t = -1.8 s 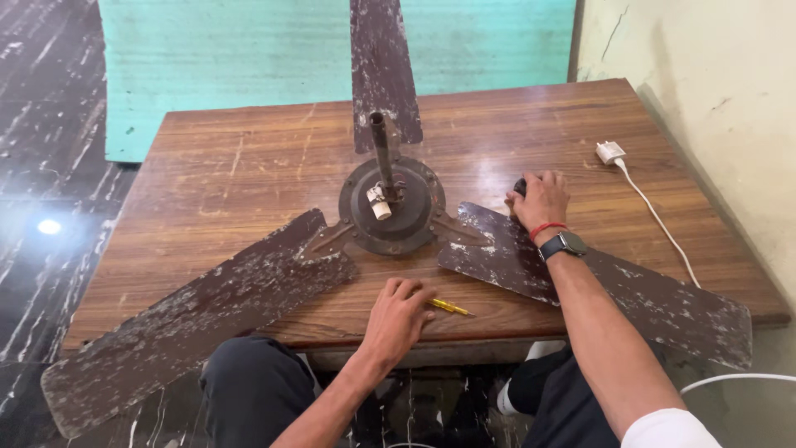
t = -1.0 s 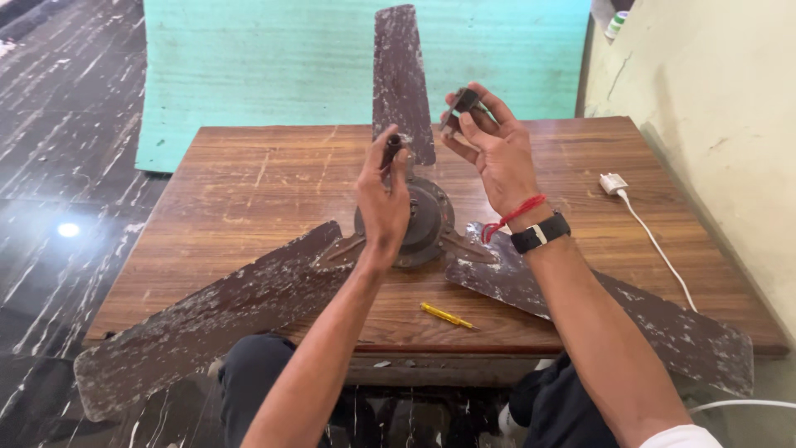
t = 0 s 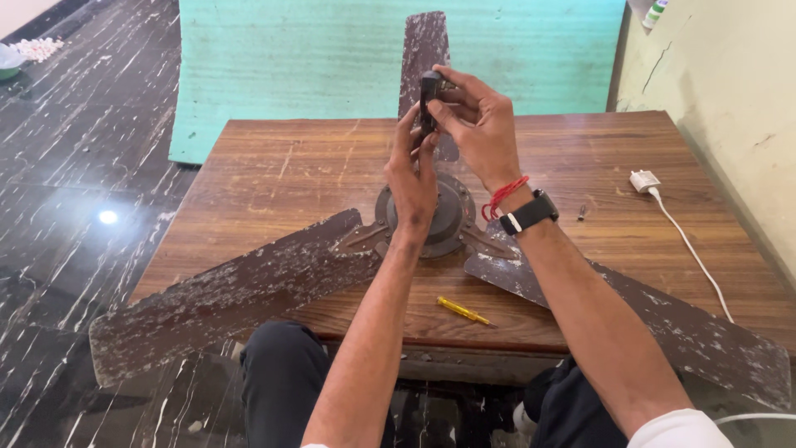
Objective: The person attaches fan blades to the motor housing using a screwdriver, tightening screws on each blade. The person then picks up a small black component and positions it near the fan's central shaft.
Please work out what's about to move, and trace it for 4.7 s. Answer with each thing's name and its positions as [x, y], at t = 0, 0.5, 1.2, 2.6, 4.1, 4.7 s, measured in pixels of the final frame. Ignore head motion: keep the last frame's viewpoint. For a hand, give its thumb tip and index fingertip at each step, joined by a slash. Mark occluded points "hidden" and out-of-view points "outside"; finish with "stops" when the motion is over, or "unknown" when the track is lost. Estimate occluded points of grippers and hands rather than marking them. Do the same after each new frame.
black fan shackle clamp with bolt: [429, 91] [429, 90] [421, 91] [414, 93] [407, 93] [408, 92]
small metal fastener pin: [582, 212] [582, 212] hidden [449, 103] [437, 119] [437, 117]
right hand: [432, 103]/[438, 63] [431, 108]/[434, 69] [487, 121]/[488, 102] [453, 112]/[446, 107] [439, 128]/[439, 118] [427, 129]/[425, 113]

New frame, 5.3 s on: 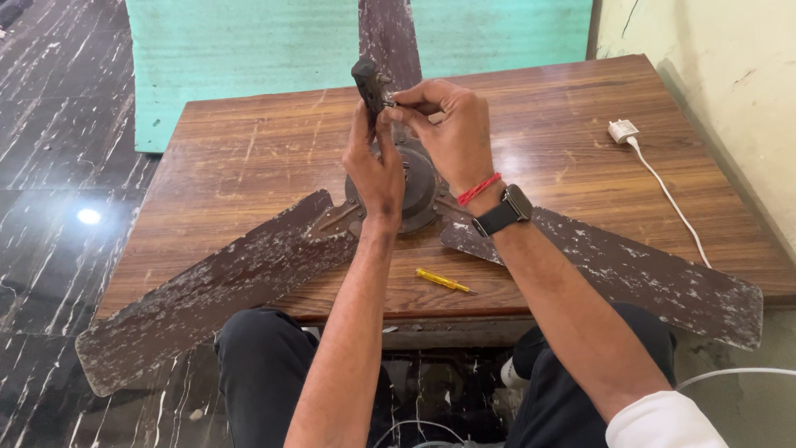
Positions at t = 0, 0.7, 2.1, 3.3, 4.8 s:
black fan shackle clamp with bolt: [367, 77] [375, 83] [387, 92] [398, 82] [398, 82]
small metal fastener pin: [389, 101] hidden hidden hidden [335, 45]
left hand: [382, 113]/[377, 96] [385, 117]/[380, 96] [384, 109]/[400, 112] [424, 165]/[400, 131] [397, 314]/[397, 302]
right hand: [394, 108]/[394, 97] [388, 111]/[392, 99] [405, 119]/[409, 109] [483, 264]/[480, 244] [460, 311]/[459, 301]

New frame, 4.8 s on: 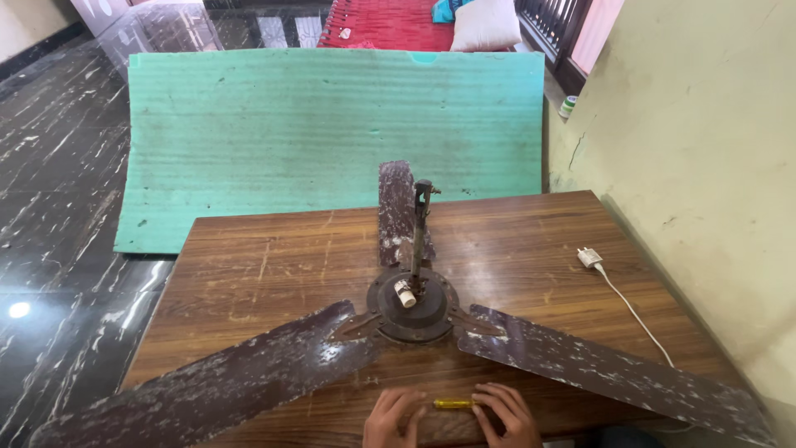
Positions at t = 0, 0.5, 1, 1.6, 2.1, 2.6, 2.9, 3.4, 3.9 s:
black fan shackle clamp with bolt: [423, 194] [423, 194] [421, 217] [429, 232] [428, 241] [428, 244] stops
left hand: [418, 411]/[419, 398] [415, 278]/[398, 245] [418, 266]/[412, 240] [413, 249]/[413, 228] [411, 250]/[416, 244] [411, 249]/[415, 245] [412, 253]/[418, 246] [413, 256]/[418, 245] [414, 262]/[421, 244]
right hand: [476, 406]/[474, 396] [451, 328]/[447, 314] [438, 298]/[435, 268] [431, 261]/[434, 238] [428, 261]/[431, 252] [426, 263]/[431, 250] [430, 265]/[435, 255] [429, 261]/[434, 252] [433, 263]/[435, 247]

